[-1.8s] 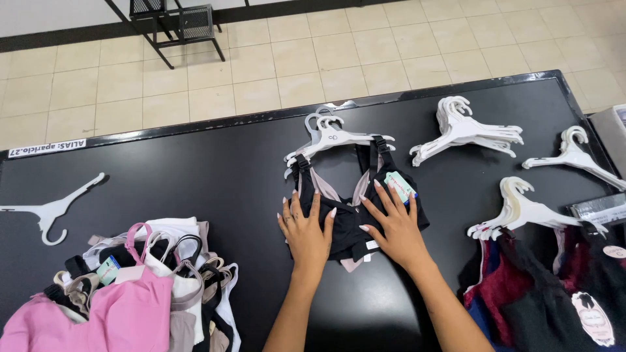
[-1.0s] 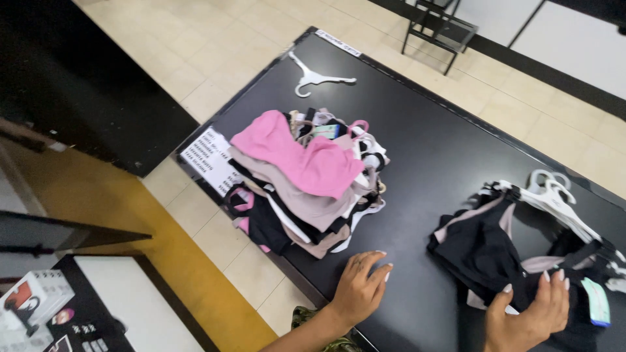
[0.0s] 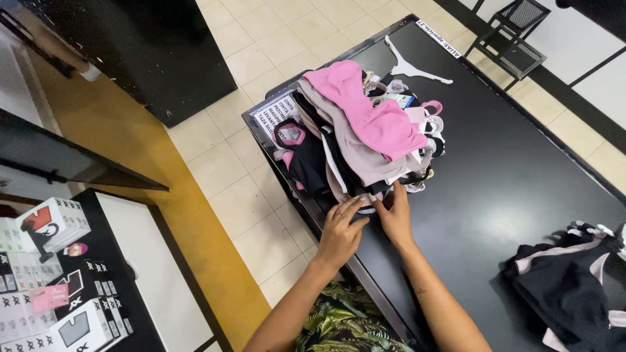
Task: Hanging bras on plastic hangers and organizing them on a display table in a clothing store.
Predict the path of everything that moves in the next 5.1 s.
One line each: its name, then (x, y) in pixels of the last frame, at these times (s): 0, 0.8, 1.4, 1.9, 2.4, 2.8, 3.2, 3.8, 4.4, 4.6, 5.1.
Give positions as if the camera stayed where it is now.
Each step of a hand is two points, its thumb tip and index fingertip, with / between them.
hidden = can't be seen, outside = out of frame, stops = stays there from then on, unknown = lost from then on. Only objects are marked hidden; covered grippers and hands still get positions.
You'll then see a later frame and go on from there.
bunch of black and beige bras on hangers: (577, 291) (577, 291) (577, 291) (577, 291) (577, 291) (577, 291) (577, 291) (577, 291) (581, 313) (542, 300) (622, 313)
pink bra: (364, 112) (364, 112) (378, 112) (355, 141) (351, 159) (362, 149) (364, 147) (421, 201) (435, 329) (434, 329) (450, 337)
taupe bra: (350, 147) (350, 147) (354, 124) (337, 177) (343, 188) (364, 179) outside stops
pile of assorted bras: (360, 147) (357, 141) (359, 138) (364, 152) (368, 157) (366, 151) (375, 130) stops
left hand: (360, 223)/(368, 221) (339, 183)/(334, 183) (347, 169)/(357, 169) (292, 128)/(317, 120) (286, 130)/(310, 124) (316, 142)/(316, 134) (302, 104)/(297, 99) (382, 163)/(377, 157) (387, 262)/(397, 258) (397, 275)/(403, 273) outside
right hand: (372, 198)/(391, 176) (361, 201)/(350, 166) (380, 179)/(386, 154) (370, 224)/(360, 206) (356, 229)/(353, 227) (390, 217)/(377, 208) (404, 205)/(414, 192) (497, 282)/(490, 269) outside (623, 283)/outside outside

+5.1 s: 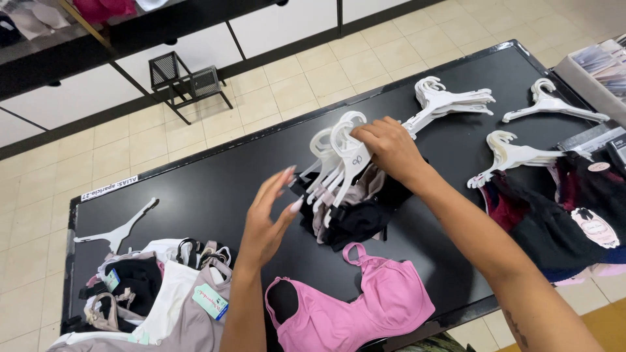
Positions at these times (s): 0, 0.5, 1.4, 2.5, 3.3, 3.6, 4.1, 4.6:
bunch of black and beige bras on hangers: (350, 196) (400, 246) (499, 321) (563, 221) (575, 214) stops
small stack of white hangers: (548, 103) (548, 103) (548, 103) (548, 103) (538, 104) (560, 80) (541, 89) (517, 91)
large stack of white hangers: (440, 103) (440, 103) (440, 103) (440, 103) (440, 103) (440, 103) (429, 110) (393, 126)
left hand: (299, 201)/(289, 170) (381, 158)/(376, 150) (591, 226)/(579, 210) (497, 212)/(538, 226) (408, 273)/(421, 262) (423, 153)/(410, 135) (406, 126)/(408, 125) (371, 145)/(370, 141)
right hand: (371, 139)/(356, 136) (407, 151)/(403, 150) (447, 184)/(453, 168) (542, 152)/(536, 139) (536, 116)/(544, 106) (549, 97)/(555, 91) (534, 113)/(537, 107) (513, 117)/(511, 109)

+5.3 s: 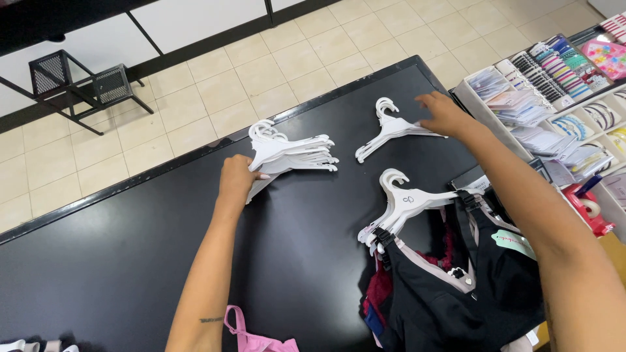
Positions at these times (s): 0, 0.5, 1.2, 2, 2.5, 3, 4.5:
pink bra: (259, 341) (259, 341) (259, 341) (259, 341) outside outside outside
small stack of white hangers: (393, 126) (393, 126) (399, 133) (400, 121) (384, 140) stops
few white plastic hangers: (272, 147) (358, 120) (396, 132) (400, 119) (383, 138) stops
white plastic hanger: hidden hidden hidden hidden (411, 106) (362, 153) outside
left hand: (264, 178)/(255, 173) (349, 158)/(345, 152) (373, 161)/(369, 149) (328, 177)/(324, 155) outside (162, 347)/(165, 351) outside
right hand: (420, 123)/(416, 101) (390, 134)/(376, 114) (417, 154)/(415, 140) (411, 143)/(411, 110) (416, 132)/(416, 98) (378, 188)/(368, 173) outside

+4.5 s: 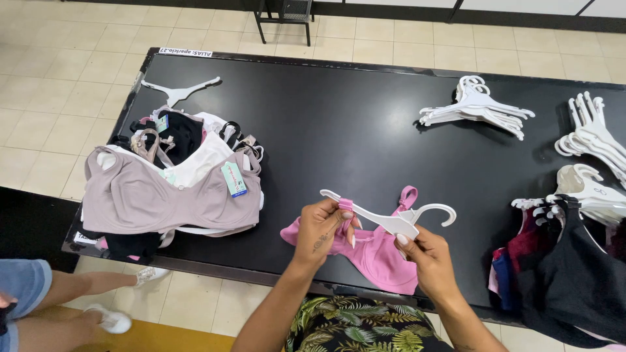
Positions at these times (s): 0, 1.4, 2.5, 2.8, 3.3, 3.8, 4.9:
pink bra: (360, 249) (327, 282) (180, 330) (171, 334) (183, 323) (193, 309) (392, 240)
white plastic hanger: (399, 223) (178, 321) outside outside outside outside (408, 164)
left hand: (353, 211)/(352, 218) (254, 293)/(252, 281) outside outside outside (157, 348)/(159, 336) (377, 162)/(381, 154)
right hand: (399, 237)/(401, 248) (348, 217)/(343, 200) (203, 306)/(189, 296) (197, 306)/(183, 303) (205, 312)/(203, 305) (243, 276)/(241, 248) (404, 265)/(408, 269)

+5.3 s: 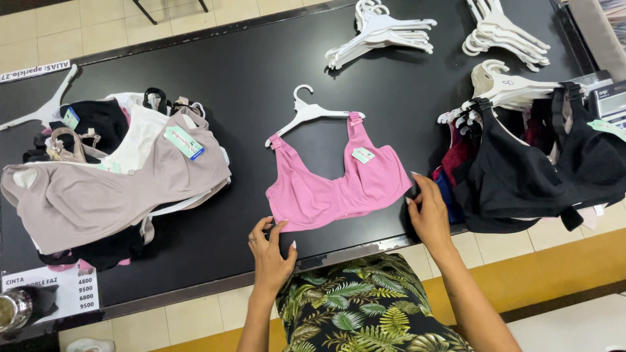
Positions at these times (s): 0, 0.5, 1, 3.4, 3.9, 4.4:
pink bra: (337, 191) (341, 202) (337, 215) (329, 248) stops
taupe bra: (122, 191) (122, 191) (122, 191) (133, 190) (134, 173) (114, 211)
left hand: (291, 245)/(286, 223) (280, 232)/(281, 234) (264, 240)/(268, 235) (85, 207)/(66, 200) (11, 138)/(22, 146) (13, 227)/(1, 207)
right hand: (410, 201)/(414, 176) (410, 187)/(402, 183) (423, 212)/(411, 189) unknown

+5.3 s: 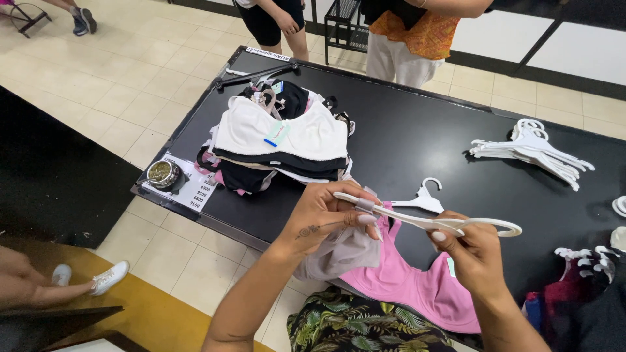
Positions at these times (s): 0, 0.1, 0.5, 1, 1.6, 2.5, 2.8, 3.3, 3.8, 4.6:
taupe bra: (342, 246) (349, 249) (361, 239) (368, 224) (353, 228) (360, 247) (355, 236) (358, 244) (385, 235) (415, 275)
white plastic hanger: (442, 225) (439, 223) (435, 215) (425, 203) (344, 190) (351, 220) (357, 215) (363, 218) (393, 212) (442, 196)
left hand: (370, 222)/(377, 206) (369, 211)/(376, 204) (364, 204)/(362, 207) (349, 210)/(337, 180) (323, 216)/(333, 218) (326, 233)/(340, 215) (321, 225)/(337, 215) (330, 231)/(342, 222) (353, 214)/(357, 222) (419, 188)/(421, 177)
right hand: (435, 233)/(432, 239) (428, 231)/(425, 241) (432, 225)/(426, 236) (427, 210)/(433, 228) (364, 167)/(372, 165) (391, 192)/(379, 173) (399, 205)/(394, 196) (388, 216)/(390, 208) (438, 221)/(446, 201) (479, 309)/(500, 301)

